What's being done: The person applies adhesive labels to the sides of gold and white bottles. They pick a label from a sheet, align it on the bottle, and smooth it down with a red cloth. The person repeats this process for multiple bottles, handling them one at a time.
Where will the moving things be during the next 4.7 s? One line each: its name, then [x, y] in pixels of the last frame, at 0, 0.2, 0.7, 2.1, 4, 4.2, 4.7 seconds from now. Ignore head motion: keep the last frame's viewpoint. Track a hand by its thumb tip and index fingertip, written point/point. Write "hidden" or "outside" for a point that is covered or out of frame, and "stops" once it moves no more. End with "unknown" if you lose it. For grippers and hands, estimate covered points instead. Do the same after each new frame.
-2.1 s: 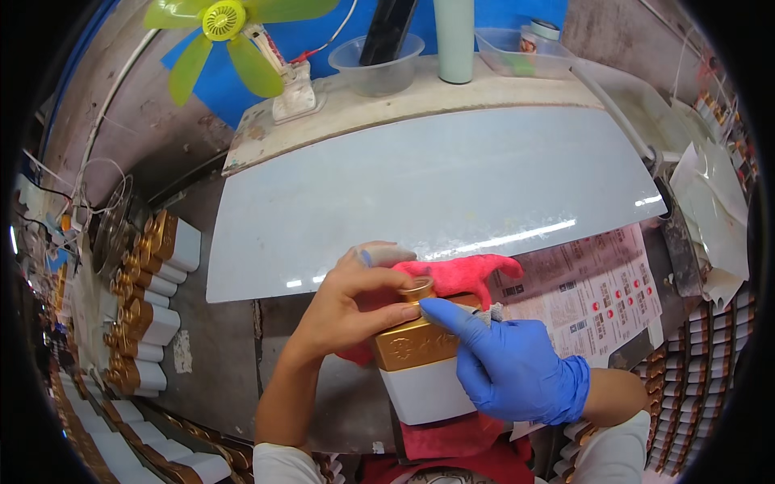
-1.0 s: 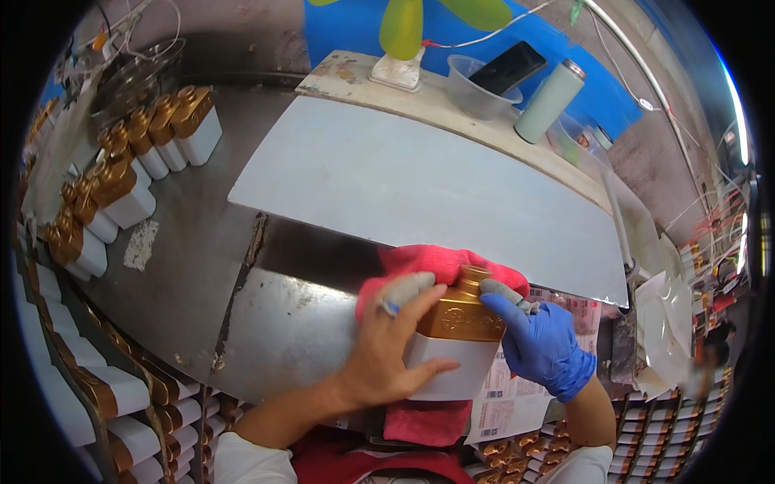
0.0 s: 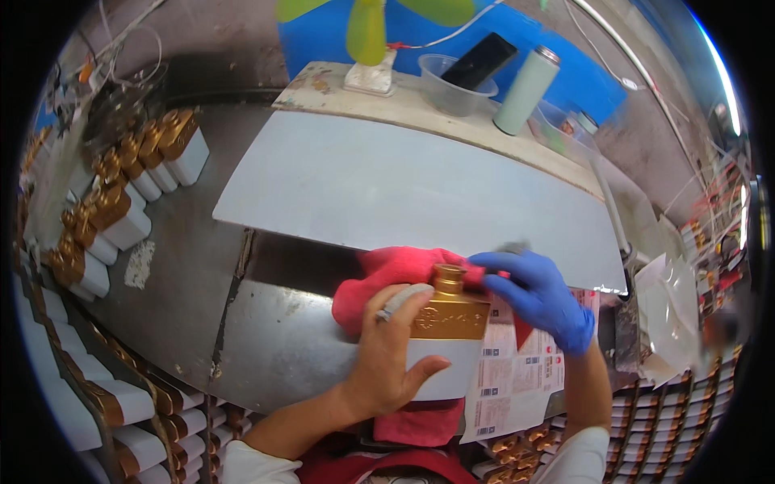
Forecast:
gold and white bottle: [443, 338] [447, 339] [453, 355] [451, 360] [406, 328] stops
red plastic squeegee: [522, 329] [515, 308] [523, 332] [517, 344] [581, 399] [583, 398] [601, 395]
left hand: [455, 364]/[429, 293] [437, 357]/[422, 289] [390, 376]/[415, 318] [432, 412]/[416, 331] [384, 391]/[355, 327] [382, 390]/[355, 327] [373, 384]/[348, 326]
right hand: [486, 282]/[475, 260] [469, 277]/[456, 267] [474, 309]/[453, 297] [465, 308]/[445, 297] [596, 372]/[596, 371] [597, 373]/[598, 372] [608, 362]/[607, 359]

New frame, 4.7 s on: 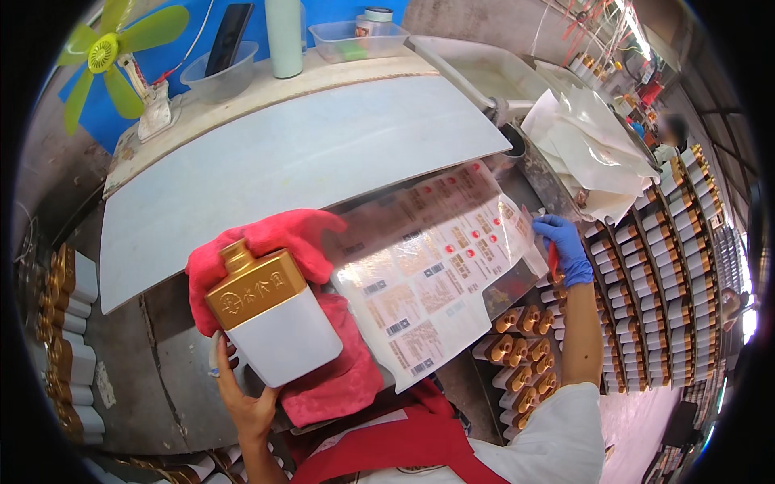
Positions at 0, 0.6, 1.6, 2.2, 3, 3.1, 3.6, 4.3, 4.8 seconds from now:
red plastic squeegee: [552, 260] [580, 268] [553, 252] [563, 256] [532, 285] [535, 286] [531, 288] [550, 285] [400, 381]
clear printed label with red logo: [513, 225] [544, 246] [515, 252] [515, 255] [510, 253] [512, 253] [510, 254] [526, 240] [318, 366]
left hand: [280, 377]/[221, 339] [278, 374]/[223, 341] [271, 377]/[233, 346] [277, 375]/[244, 345] [274, 372]/[249, 345] [274, 371]/[249, 345] [278, 373]/[257, 349] [289, 379]/[246, 342] [283, 401]/[262, 351]
right hand: [537, 224]/[535, 222] [563, 240]/[560, 236] [520, 231]/[527, 242] [535, 234]/[548, 253] [524, 254]/[529, 251] [525, 255]/[529, 250] [527, 255]/[530, 253] [543, 235]/[546, 235] [338, 348]/[339, 341]

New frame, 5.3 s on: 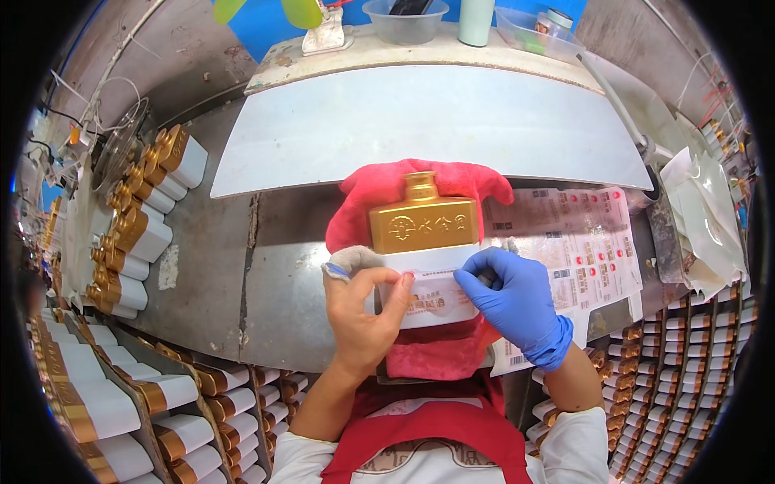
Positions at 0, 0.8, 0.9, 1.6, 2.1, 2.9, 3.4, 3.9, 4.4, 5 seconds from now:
red plastic squeegee: hidden hidden hidden [497, 326] [491, 253] [490, 351] [487, 355] hidden hidden hidden
left hand: [407, 279]/[395, 280] [429, 296]/[373, 237] [426, 297]/[371, 236] [433, 295]/[367, 232] [429, 292]/[422, 254] [438, 279]/[438, 262] [427, 296]/[366, 232] [428, 310]/[369, 226] [413, 269]/[361, 218] [408, 266]/[366, 212]
right hand: [463, 277]/[471, 272] [456, 296]/[486, 238] [452, 295]/[483, 239] [467, 283]/[481, 243] [485, 190]/[508, 161] [462, 304]/[471, 292] [462, 303]/[470, 301] [463, 305]/[471, 305] [465, 302]/[474, 304] [468, 299]/[477, 300]

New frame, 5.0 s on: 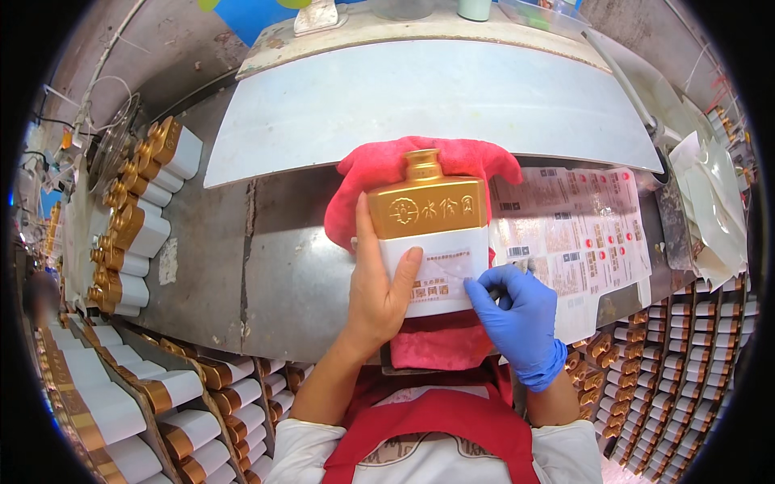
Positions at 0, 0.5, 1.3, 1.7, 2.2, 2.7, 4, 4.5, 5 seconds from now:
red plastic squeegee: hidden hidden [505, 320] hidden hidden hidden [523, 301] [473, 324] [505, 346]
clear printed label with red logo: [436, 275] [437, 274] [455, 275] [449, 277] [443, 278] [436, 280] [437, 279] [437, 281] [442, 276]
left hand: [410, 252]/[365, 196] [438, 268]/[365, 207] [477, 309]/[440, 222] [455, 250]/[445, 185] [466, 260]/[467, 196] [422, 221]/[399, 160] [424, 289]/[363, 218] [437, 312]/[415, 267] [441, 302]/[428, 295]
right hand: [475, 286]/[485, 287] [477, 267]/[490, 234] [488, 263]/[490, 236] [460, 277]/[474, 242] [460, 291]/[472, 243] [462, 272]/[480, 226] [529, 293]/[525, 264] [476, 323]/[503, 282] [483, 296]/[482, 285]

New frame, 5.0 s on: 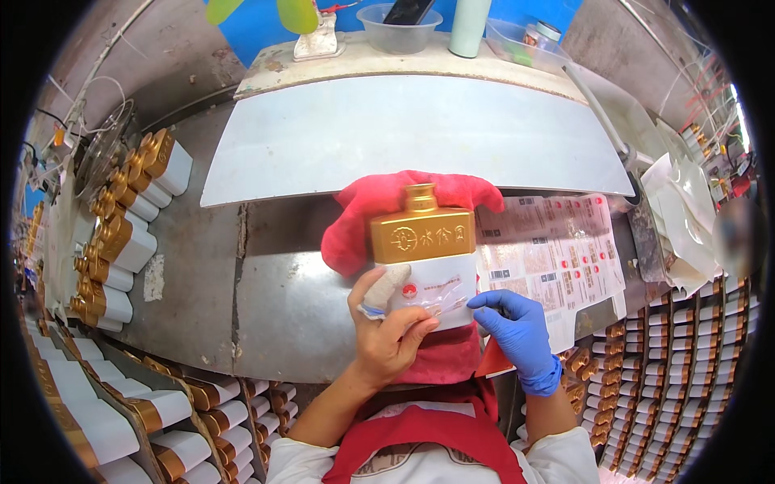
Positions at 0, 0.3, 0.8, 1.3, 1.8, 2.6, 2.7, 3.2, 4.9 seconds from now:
gold and white bottle: [425, 258] [425, 259] [427, 262] [453, 259] [414, 269] [424, 257] [424, 257] [429, 256] [421, 258]
red plastic squeegee: [494, 358] [513, 363] [547, 372] [613, 312] [625, 208] [653, 264] [623, 304] [490, 330] [481, 333]
clear printed label with red logo: [435, 298] [428, 305] [483, 344] [589, 273] hidden hidden hidden [434, 298] [427, 296]
left hand: [434, 321]/[423, 315] [435, 332]/[419, 302] [482, 358]/[474, 348] [500, 307]/[509, 282] [386, 260]/[385, 234] [355, 275]/[362, 253] [346, 292]/[343, 265] [421, 298]/[376, 243] [402, 280]/[361, 227]
right hand: [472, 315]/[470, 305] [456, 316]/[455, 309] [518, 346]/[526, 322] [614, 266]/[610, 257] [622, 186]/[624, 186] [655, 223]/[659, 227] [617, 260]/[621, 259] [466, 283]/[468, 278] [456, 295]/[466, 256]

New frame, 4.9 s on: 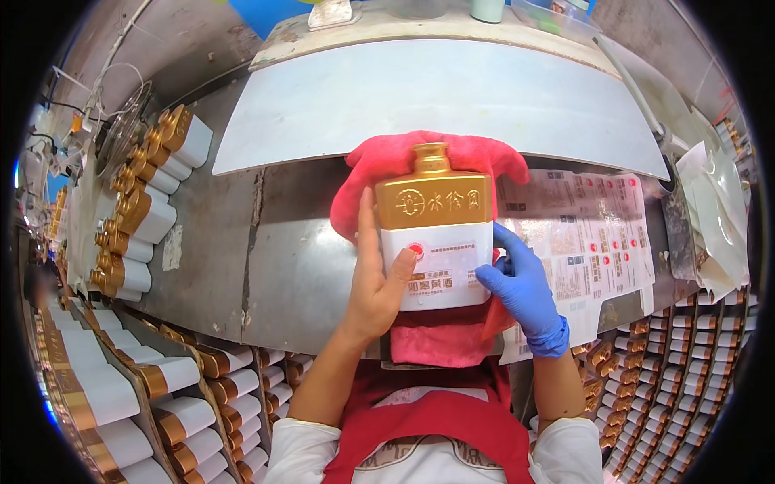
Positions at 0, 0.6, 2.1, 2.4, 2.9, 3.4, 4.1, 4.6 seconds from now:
red plastic squeegee: [496, 315] [494, 317] [476, 283] [469, 279] [466, 274] [464, 268] stops
right hand: [471, 270]/[486, 229] [474, 267]/[490, 230] [481, 312]/[499, 262] [475, 304]/[486, 256] [474, 298]/[482, 253] [473, 291]/[480, 243] [468, 284]/[475, 237] [469, 281]/[475, 232]

